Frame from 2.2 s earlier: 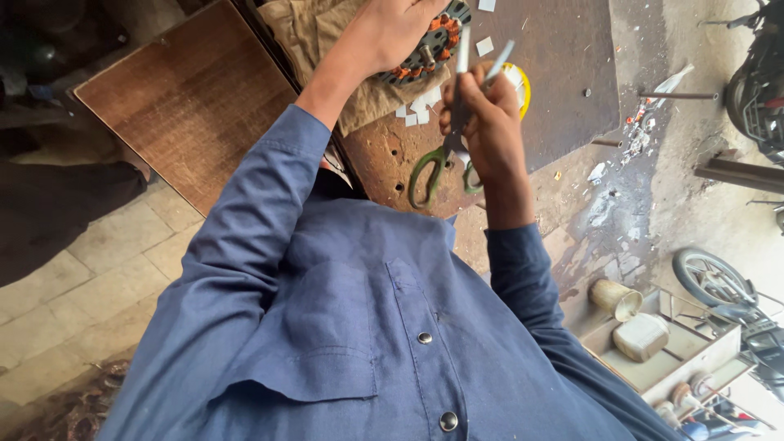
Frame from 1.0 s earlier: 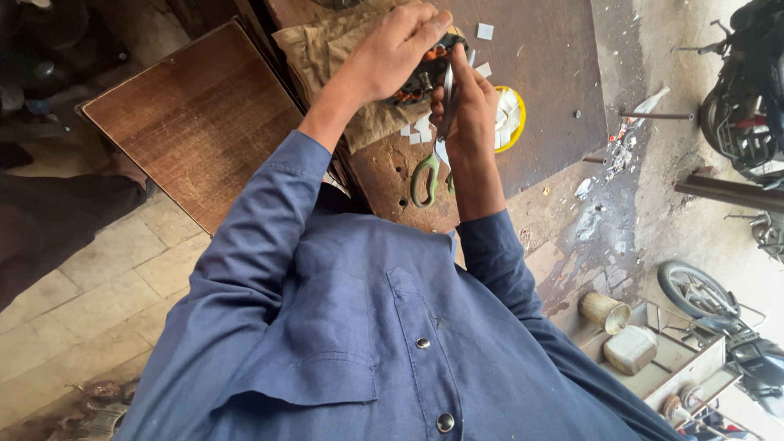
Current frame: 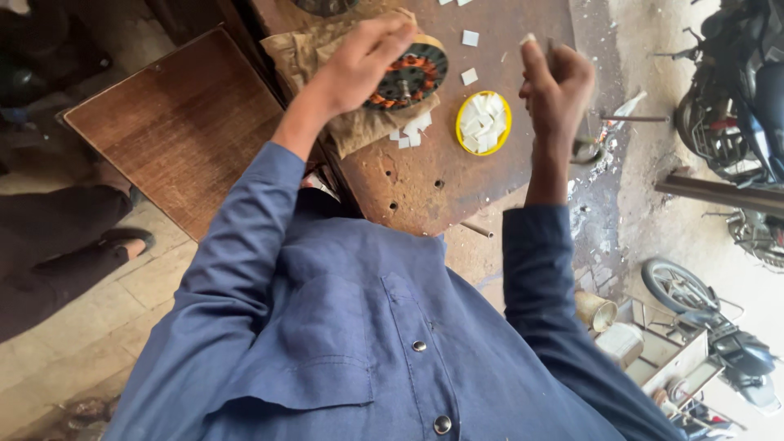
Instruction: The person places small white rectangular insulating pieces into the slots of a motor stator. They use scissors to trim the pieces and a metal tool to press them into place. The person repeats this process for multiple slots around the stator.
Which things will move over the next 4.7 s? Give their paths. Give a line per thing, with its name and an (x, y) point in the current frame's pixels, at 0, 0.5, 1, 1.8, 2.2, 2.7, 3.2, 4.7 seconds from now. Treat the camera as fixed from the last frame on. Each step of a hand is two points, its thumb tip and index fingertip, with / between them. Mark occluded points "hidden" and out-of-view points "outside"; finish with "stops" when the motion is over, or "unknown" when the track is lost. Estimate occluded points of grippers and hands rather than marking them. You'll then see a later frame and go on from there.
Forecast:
green-handled scissors: (568, 125) (544, 77) (535, 82) stops
small white insulating piece: hidden hidden hidden (443, 141) (434, 152) (421, 151) (424, 151) (455, 139)
left hand: (409, 33)/(409, 51) (396, 34)/(404, 37) (383, 42)/(399, 28) (410, 132)/(411, 130) (427, 144)/(425, 147) (417, 148)/(417, 148) (421, 149)/(419, 144) (456, 140)/(438, 122)
right hand: (529, 44)/(530, 74) (498, 35)/(516, 18) (415, 147)/(422, 131) (455, 147)/(450, 145) (443, 161)/(437, 157) (433, 162)/(424, 157) (429, 159)/(423, 153) (453, 152)/(452, 146)

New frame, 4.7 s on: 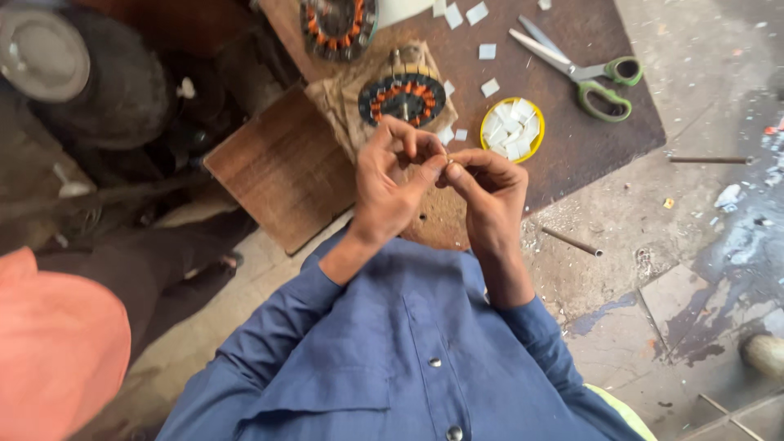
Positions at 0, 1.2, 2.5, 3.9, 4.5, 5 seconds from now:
small copper-wound motor stator: (402, 100) (385, 115) (394, 112) (385, 116) stops
small white insulating piece: (447, 158) (394, 104) hidden hidden hidden hidden
left hand: (443, 160)/(420, 146) (401, 117)/(393, 99) (406, 114)/(395, 93) (391, 118)/(383, 103) (394, 116)/(385, 103) (391, 114)/(379, 96)
right hand: (451, 170)/(451, 164) (403, 105)/(399, 98) (397, 106)/(393, 100) stops

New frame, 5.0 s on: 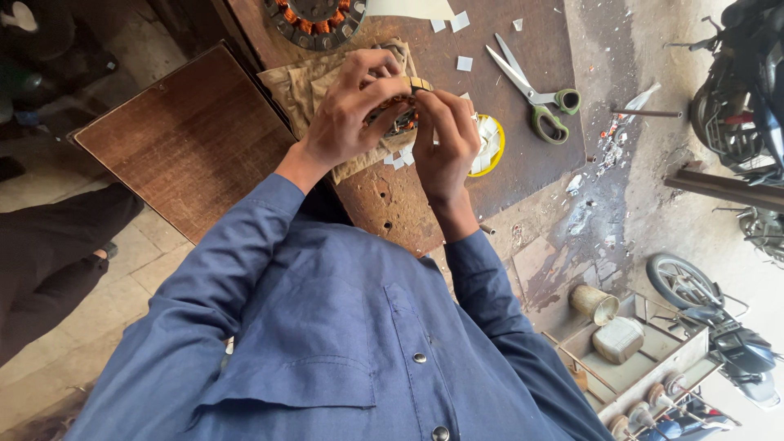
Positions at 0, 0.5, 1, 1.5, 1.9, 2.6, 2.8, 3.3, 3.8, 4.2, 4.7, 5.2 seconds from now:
right hand: (423, 104)/(422, 96) (422, 109)/(424, 102) (423, 110)/(426, 103) (421, 110)/(424, 103) (419, 112)/(423, 103) (417, 114)/(416, 104) (419, 113)/(417, 103) (418, 108)/(420, 102) (420, 107)/(416, 105) stops

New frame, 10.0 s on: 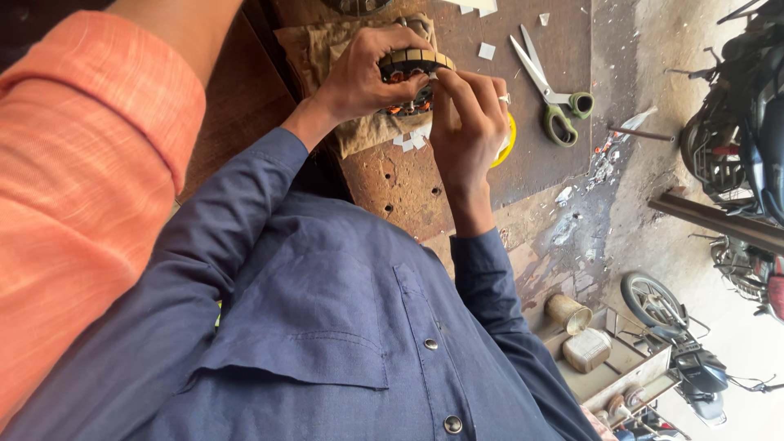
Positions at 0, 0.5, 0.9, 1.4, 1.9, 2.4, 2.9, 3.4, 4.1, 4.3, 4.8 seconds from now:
right hand: (439, 85)/(442, 74) (438, 81)/(440, 74) (435, 83)/(440, 75) (432, 81)/(430, 80) (429, 89)/(440, 71) (430, 90)/(430, 81) (431, 87)/(447, 49) (437, 81)/(445, 56) stops

